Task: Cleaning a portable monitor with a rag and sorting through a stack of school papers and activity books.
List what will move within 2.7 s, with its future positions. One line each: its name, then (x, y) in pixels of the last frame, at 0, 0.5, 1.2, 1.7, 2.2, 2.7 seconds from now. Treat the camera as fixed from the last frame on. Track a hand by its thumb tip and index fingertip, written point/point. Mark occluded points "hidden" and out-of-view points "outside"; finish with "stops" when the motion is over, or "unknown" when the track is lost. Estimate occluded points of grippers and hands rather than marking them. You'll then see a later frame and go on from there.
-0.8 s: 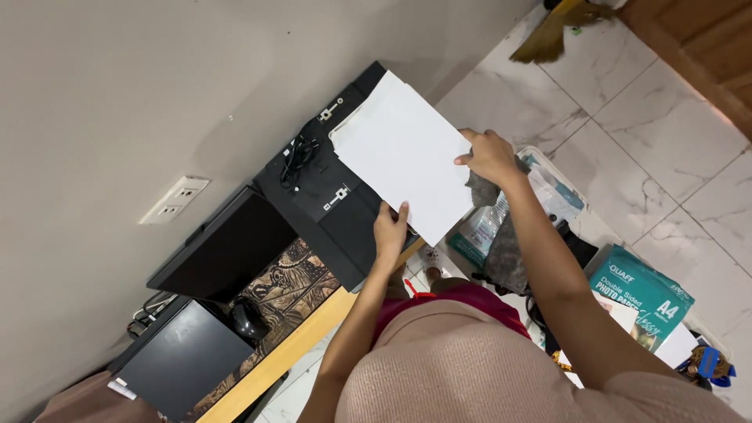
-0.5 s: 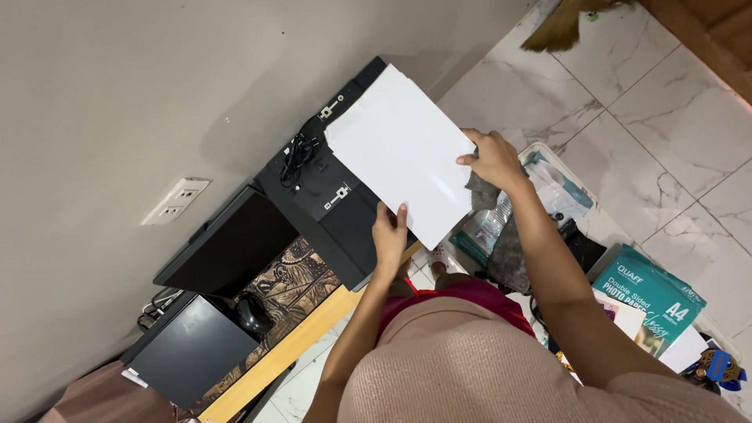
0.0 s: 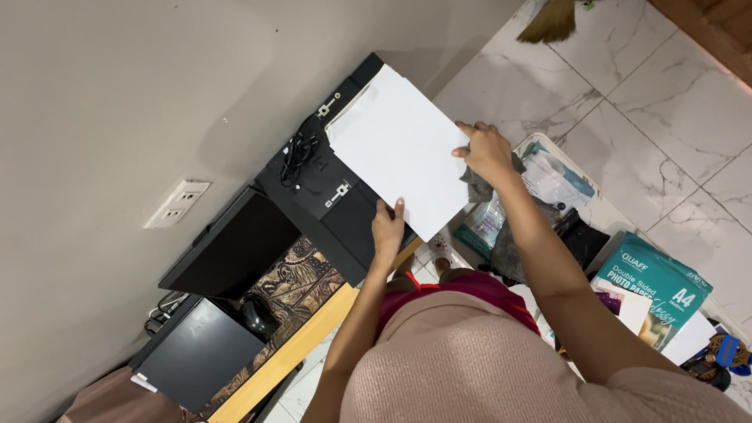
small gray rag: (478, 187) (504, 232) (595, 382) (610, 383) (602, 371) (600, 370)
bunch of purple and white cards and papers: (622, 307) (622, 307) (666, 367) (657, 359) (644, 347) (626, 344)
left hand: (400, 200)/(391, 210) (440, 237)/(421, 231) (568, 324)/(559, 305) (568, 332)/(552, 300) (567, 320)/(548, 298) (567, 324)/(550, 310)
right hand: (453, 153)/(458, 122) (505, 205)/(517, 189) (623, 360)/(642, 357) (625, 356)/(650, 353) (622, 353)/(647, 352) (629, 350)/(644, 359)

